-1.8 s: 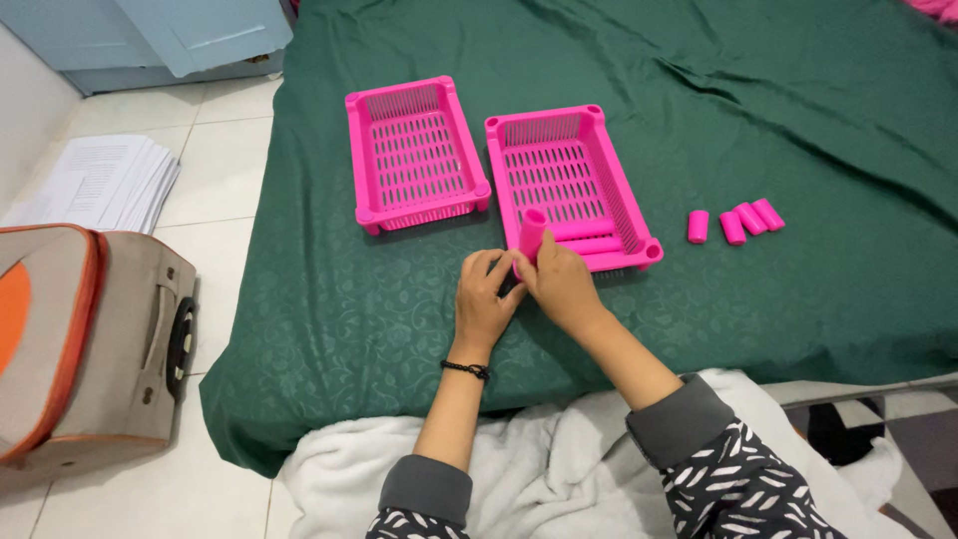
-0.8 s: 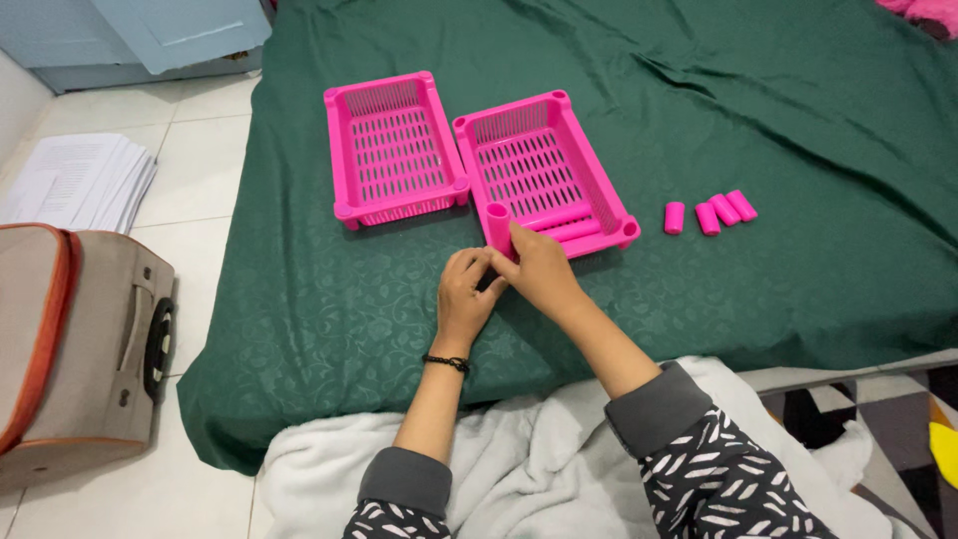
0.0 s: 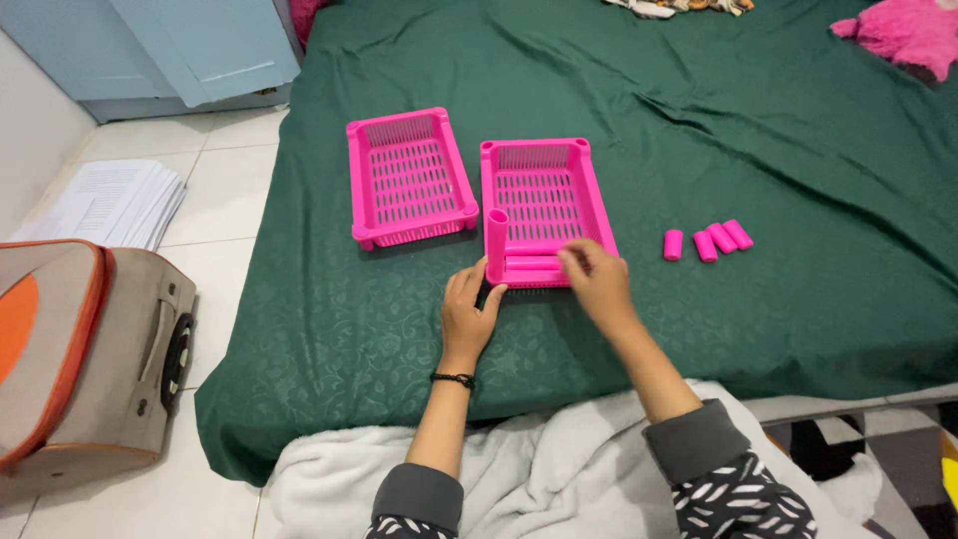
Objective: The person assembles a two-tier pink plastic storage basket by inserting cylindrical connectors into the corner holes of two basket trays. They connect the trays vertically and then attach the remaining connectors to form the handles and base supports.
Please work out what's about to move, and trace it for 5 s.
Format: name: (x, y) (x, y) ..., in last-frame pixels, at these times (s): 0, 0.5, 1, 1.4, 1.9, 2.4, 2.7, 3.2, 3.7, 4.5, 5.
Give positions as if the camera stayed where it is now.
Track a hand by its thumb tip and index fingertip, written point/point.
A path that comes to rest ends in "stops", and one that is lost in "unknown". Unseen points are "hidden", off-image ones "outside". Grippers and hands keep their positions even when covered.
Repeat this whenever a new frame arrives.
pink basket tray with open corner sockets: (542, 211) (543, 214) (560, 222) stops
long pink tube: (495, 246) (463, 224) (452, 194) (451, 178) (451, 178) (451, 178) (451, 178) (451, 178) (453, 176) (450, 166) (450, 164)
long pink tube: (539, 249) (539, 249) (539, 249) (539, 249) (513, 219) (521, 221) (528, 207) (592, 189) (595, 214) (527, 232) (527, 229)
left hand: (503, 286)/(487, 258) (478, 277)/(449, 259) (488, 282)/(478, 262) (477, 285)/(479, 258) (481, 285)/(480, 256) (486, 284)/(482, 256) (490, 284)/(483, 256) (503, 288)/(487, 263) (528, 296)/(503, 271) (500, 292)/(482, 273) (495, 290)/(477, 271)
right hand: (561, 255)/(563, 247) (567, 276)/(573, 276) (537, 278)/(542, 283) (542, 263)/(544, 260) (543, 250)/(550, 244) (539, 262)/(552, 251) (551, 236)/(557, 237) (617, 221)/(607, 221) (594, 236)/(583, 242) (517, 263)/(520, 256) (523, 264)/(527, 257)

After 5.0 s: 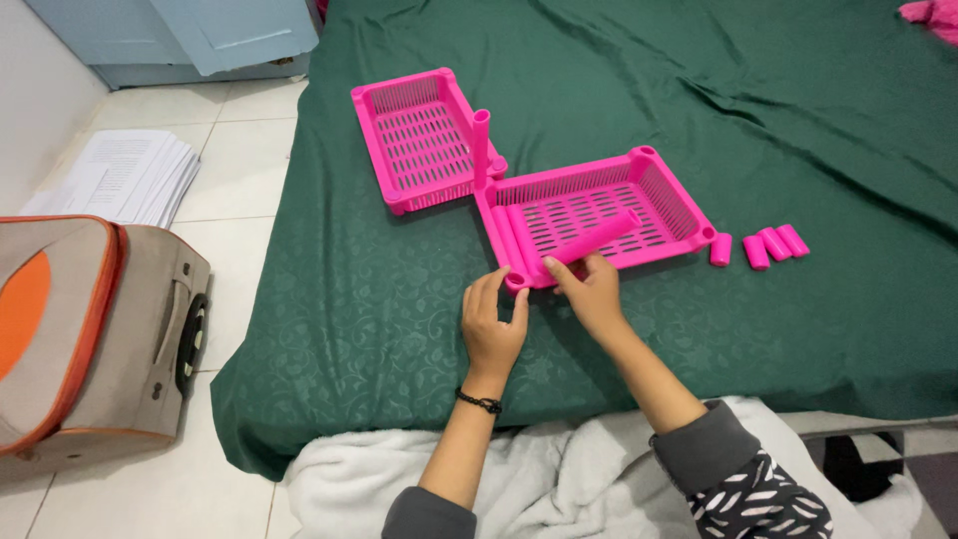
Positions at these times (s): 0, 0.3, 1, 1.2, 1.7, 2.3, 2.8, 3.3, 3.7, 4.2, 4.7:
pink basket tray with closed corners: (425, 141) (425, 141) (432, 133) (458, 126) (472, 127) stops
long pink tube: (590, 241) (666, 236) (653, 252) (652, 250) (648, 249) (635, 246) (605, 246) (570, 243) (550, 245) (517, 257) (514, 258)
left hand: (524, 289)/(506, 268) (499, 284)/(481, 263) (419, 199)/(414, 185) (433, 190)/(431, 176) (440, 205)/(432, 172) (501, 284)/(484, 255) (513, 298)/(492, 276) stops
right hand: (552, 260)/(557, 253) (618, 239)/(631, 237) (604, 249)/(620, 245) (603, 249)/(619, 245) (600, 250)/(617, 246) (595, 251)/(615, 242) (563, 263)/(568, 255) (535, 272)/(539, 262) (514, 275)/(519, 266) (501, 283)/(517, 270) (501, 286)/(519, 276)

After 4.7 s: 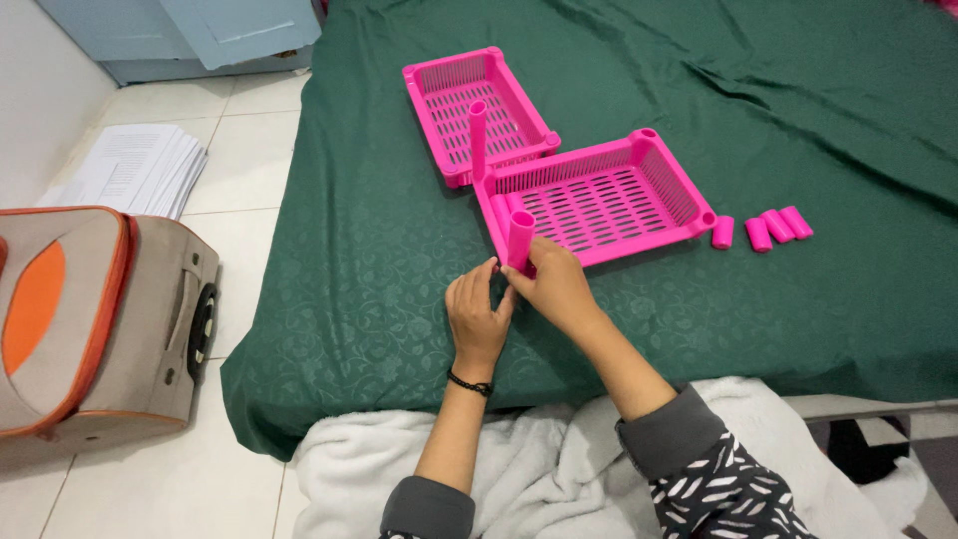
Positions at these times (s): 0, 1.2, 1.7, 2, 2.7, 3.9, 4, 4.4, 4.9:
pink basket tray with open corner sockets: (590, 202) (600, 210) (603, 218) (604, 220) (533, 223) (517, 216) stops
long pink tube: (477, 141) (486, 135) (495, 133) (495, 135) (424, 139) (411, 132) stops
long pink tube: (519, 243) (505, 239) (508, 234) (505, 237) (422, 246) (409, 239) stops
long pink tube: (526, 226) (526, 226) (526, 226) (526, 226) (526, 226) (479, 227) (490, 225) (516, 209) (589, 161)
left hand: (513, 286)/(494, 259) (502, 282)/(490, 261) (494, 276)/(489, 266) (492, 277)/(489, 269) (516, 288)/(503, 273) (511, 281)/(487, 262) stops
right hand: (506, 271)/(524, 261) (494, 266)/(517, 260) (547, 273)/(555, 254) (639, 266)/(642, 237) (547, 257)/(559, 263) (488, 230)/(468, 219) (496, 229)/(479, 219) (523, 214)/(510, 197) (570, 171)/(554, 170)

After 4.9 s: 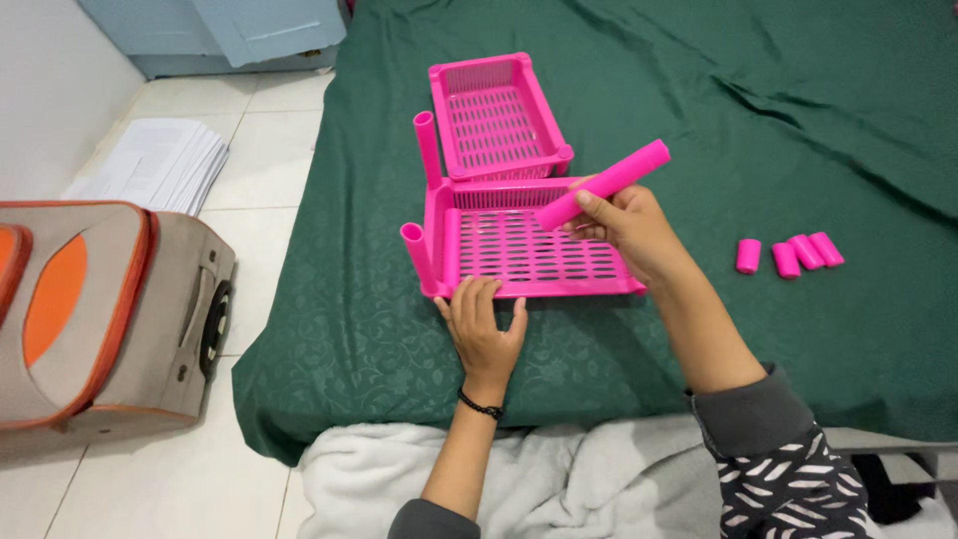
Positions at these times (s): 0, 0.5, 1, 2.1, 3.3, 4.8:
long pink tube: (602, 186) (684, 227) (713, 247) (690, 236) (663, 240) (662, 244)
left hand: (521, 301)/(497, 283) (542, 307)/(529, 280) (623, 289)/(615, 268) (624, 289)/(614, 275) (624, 288)/(609, 272) (514, 312)/(505, 288)
right hand: (582, 195)/(566, 193) (679, 235)/(664, 223) (723, 255)/(725, 243) (693, 217)/(703, 198) (647, 237)/(655, 223) (637, 251)/(662, 216)

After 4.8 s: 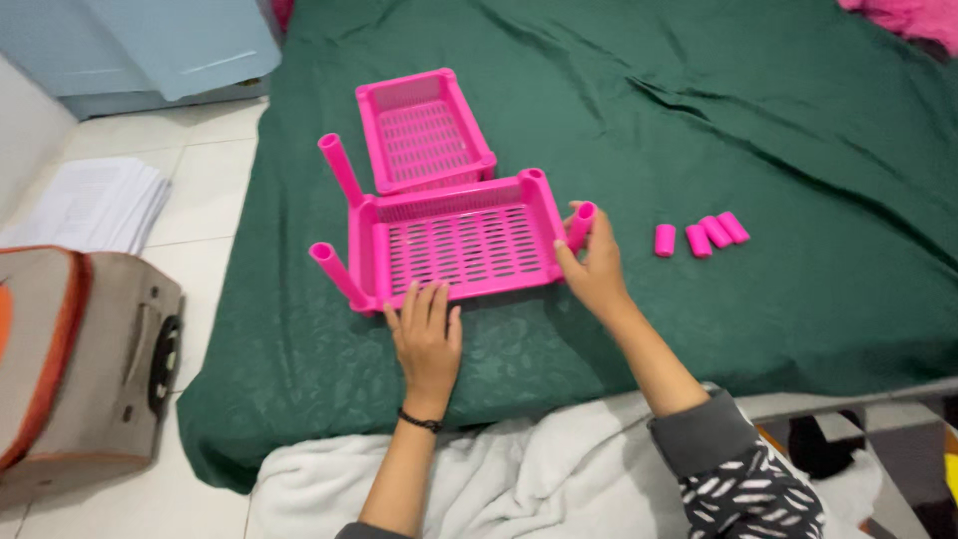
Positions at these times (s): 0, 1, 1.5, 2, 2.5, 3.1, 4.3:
long pink tube: (343, 171) (348, 173) (348, 173) (348, 173) (348, 173) (348, 173) (403, 119)
long pink tube: (340, 274) (343, 278) (343, 278) (343, 278) (343, 278) (343, 278) (325, 187)
long pink tube: (578, 232) (577, 241) (577, 241) (577, 241) (577, 241) (577, 241) (497, 280)
long pink tube: (382, 260) (387, 262) (412, 238) (424, 218) (500, 268) (619, 256) (545, 280)
left hand: (454, 311)/(441, 288) (423, 317)/(410, 296) (423, 315)/(411, 293) (421, 316)/(412, 295) (422, 321)/(413, 301) (421, 321)/(413, 297) (453, 302)/(437, 278)
right hand: (559, 241)/(577, 206) (402, 268)/(388, 252) (415, 261)/(418, 246) (430, 239)/(430, 229) (511, 286)/(514, 273) (611, 239)/(611, 230) (523, 264)/(523, 270)

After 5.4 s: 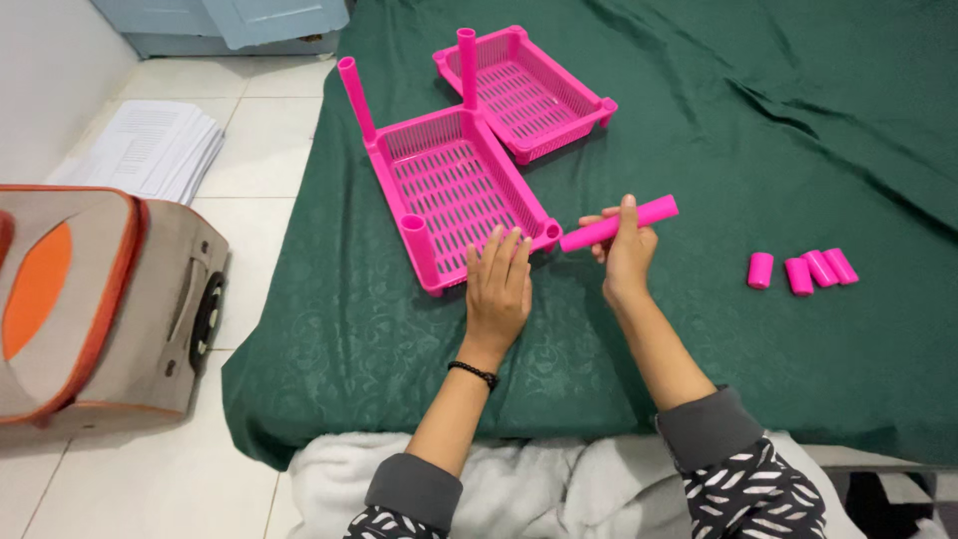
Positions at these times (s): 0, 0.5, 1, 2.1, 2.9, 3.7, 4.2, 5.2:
pink basket tray with open corner sockets: (457, 199) (456, 197) (457, 195) (456, 194) (453, 196) (425, 203) (429, 195) (434, 214)
pink basket tray with closed corners: (524, 93) (524, 93) (524, 93) (524, 93) (524, 93) (524, 93) (528, 75) (594, 171)
long pink tube: (469, 69) (467, 66) (467, 66) (467, 66) (467, 66) (423, 72) stops
long pink tube: (358, 99) (357, 96) (357, 96) (357, 96) (357, 96) (315, 113) stops
long pink tube: (422, 250) (420, 257) (420, 257) (420, 257) (420, 257) (395, 271) stops
long pink tube: (618, 223) (605, 199) (590, 199) (568, 206) (563, 204) (531, 201) (528, 210) (528, 210)
left hand: (523, 269)/(525, 240) (521, 265)/(521, 240) (512, 265)/(521, 240) (513, 263)/(520, 241) (509, 268)/(519, 241) (492, 268)/(495, 243) (494, 264)/(497, 237) (496, 276)/(498, 252)
right hand: (632, 200)/(608, 214) (581, 204)/(587, 193) (564, 210)/(575, 198) (547, 220)/(560, 208) (543, 220)/(557, 209) (573, 207)/(575, 200) (556, 143)/(552, 156) (620, 231)/(612, 237)

